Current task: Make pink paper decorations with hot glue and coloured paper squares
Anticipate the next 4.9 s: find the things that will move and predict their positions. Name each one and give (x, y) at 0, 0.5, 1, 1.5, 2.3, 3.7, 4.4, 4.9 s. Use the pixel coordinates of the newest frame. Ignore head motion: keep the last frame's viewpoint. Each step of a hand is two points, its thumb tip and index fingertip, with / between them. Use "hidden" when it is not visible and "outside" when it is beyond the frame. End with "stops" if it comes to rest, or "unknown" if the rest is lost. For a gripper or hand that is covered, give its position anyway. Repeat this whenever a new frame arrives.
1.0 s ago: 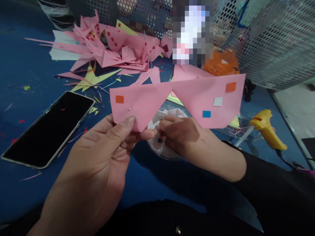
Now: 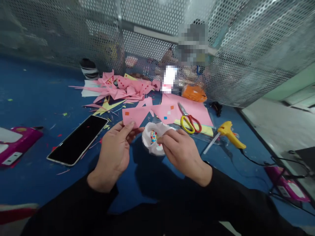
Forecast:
pink bow-shaped paper cutout: (150, 111) (167, 107) (174, 119) (182, 132) (182, 132) (180, 134) (182, 132) (182, 135)
left hand: (139, 122)/(135, 122) (157, 116)/(150, 117) (162, 122)/(156, 125) (173, 135)/(174, 133) (178, 141)/(177, 142) (178, 140)/(177, 142) (176, 140)/(176, 141) (177, 137)/(167, 129)
right hand: (163, 140)/(158, 143) (170, 141)/(166, 145) (170, 144)/(168, 148) (188, 135)/(186, 138) (185, 134)/(184, 136) (185, 134)/(184, 136) (187, 133)/(187, 137) (188, 134)/(189, 138)

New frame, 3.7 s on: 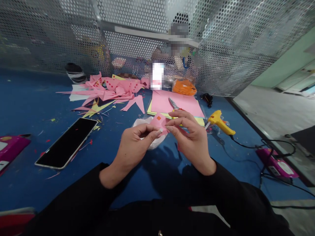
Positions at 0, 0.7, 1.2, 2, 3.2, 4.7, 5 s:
pink bow-shaped paper cutout: (164, 125) (166, 124) (167, 127) (164, 128) (165, 131) (164, 135) (166, 132)
left hand: (162, 131)/(162, 133) (161, 132)/(162, 133) (161, 128)/(152, 122) (161, 129)/(162, 134) (162, 130)/(161, 134) (162, 132)/(156, 141) (164, 129)/(158, 141)
right hand: (169, 125)/(167, 127) (171, 124)/(171, 127) (172, 125)/(173, 128) (167, 128)/(168, 132) (172, 125)/(170, 122) (170, 128)/(168, 125) (172, 126)/(171, 123)

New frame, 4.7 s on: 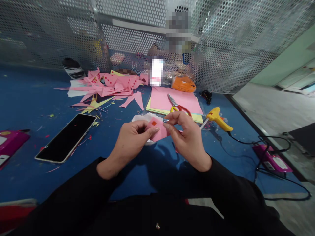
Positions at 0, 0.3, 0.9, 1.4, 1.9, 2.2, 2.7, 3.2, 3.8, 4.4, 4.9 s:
pink bow-shaped paper cutout: (162, 130) (164, 127) (167, 115) (164, 114) (162, 112) stops
yellow hot glue gun: (218, 118) (218, 118) (216, 114) (231, 104) (175, 142) stops
small white paper square: (164, 121) (165, 120) (155, 118) (146, 116) stops
left hand: (160, 127)/(154, 136) (162, 124)/(156, 136) (157, 120)/(153, 124) (153, 123)/(152, 124) (153, 122)/(151, 123) (154, 121)/(152, 121) (155, 121)/(152, 122) (154, 121)/(152, 122) (155, 121)/(152, 122) stops
right hand: (168, 124)/(166, 120) (170, 121)/(169, 118) (219, 117)/(219, 115) (225, 110)/(226, 109) (169, 146)/(168, 146) (168, 143)/(171, 146) (169, 143)/(173, 147) (168, 143)/(173, 148) stops

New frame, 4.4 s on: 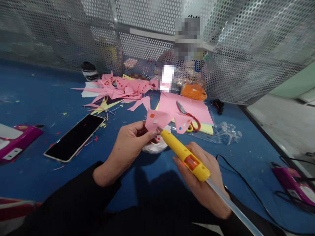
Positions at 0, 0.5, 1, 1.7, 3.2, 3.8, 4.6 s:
pink bow-shaped paper cutout: (169, 119) (169, 120) (169, 119) (170, 120) (160, 118) (138, 102) (137, 104)
yellow hot glue gun: (185, 155) (185, 155) (185, 155) (190, 154) (232, 126) (232, 131) (232, 131)
small white paper square: (155, 121) (155, 121) (155, 121) (156, 122) (143, 120) (120, 111) (120, 114)
left hand: (165, 130)/(161, 130) (166, 130)/(161, 130) (165, 130)/(160, 129) (163, 131)/(161, 131) (149, 128)/(147, 129) (130, 119)/(128, 118) (130, 120)/(128, 122)
right hand: (176, 155)/(182, 162) (175, 155)/(183, 163) (176, 155)/(183, 162) (181, 153)/(185, 159) (231, 131)/(233, 131) (163, 134)/(159, 135) (155, 135)/(152, 137)

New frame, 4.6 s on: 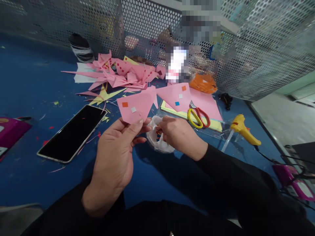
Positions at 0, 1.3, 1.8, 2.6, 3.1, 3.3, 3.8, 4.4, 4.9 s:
pink bow-shaped paper cutout: (155, 98) (184, 113) (186, 110) (185, 110) (181, 112) (180, 108) (172, 110) (170, 110) (170, 112)
small white paper square: (133, 109) (160, 114) (176, 107) (176, 108) (172, 112) (166, 110) stops
left hand: (145, 118)/(143, 120) (169, 124)/(165, 125) (177, 120)/(169, 114) (172, 120)/(163, 130) (175, 128)/(176, 126) (173, 123)/(172, 122) (172, 123)/(171, 122) (171, 124)/(169, 124) (171, 125)/(168, 125)
right hand: (164, 131)/(161, 133) (200, 128)/(199, 134) (187, 112)/(188, 116) (190, 112)/(190, 118) (188, 114)/(187, 119) (189, 111)/(186, 117) (182, 116)/(177, 121) (175, 121)/(170, 125) (174, 121)/(168, 124)

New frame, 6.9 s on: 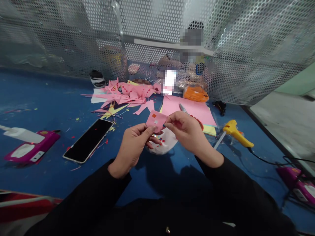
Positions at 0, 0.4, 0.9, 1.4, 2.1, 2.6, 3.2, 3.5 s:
small white paper square: (156, 121) (155, 122) (155, 122) (156, 123) hidden hidden hidden (145, 120)
small blue paper square: (164, 126) (158, 126) (157, 127) (158, 129) (156, 132) (154, 129) (150, 125) (149, 123)
left hand: (160, 124)/(158, 131) (158, 124)/(158, 132) (160, 127)/(159, 131) (160, 126)/(159, 134) (159, 125)/(158, 135) (152, 120)/(149, 126) (152, 121)/(149, 126) (148, 117)/(151, 126)
right hand: (167, 123)/(168, 127) (161, 125)/(163, 129) (161, 126)/(162, 130) (170, 121)/(168, 119) (167, 123)/(166, 121) (194, 103)/(193, 100) (174, 123)/(179, 116) (175, 123)/(180, 117)

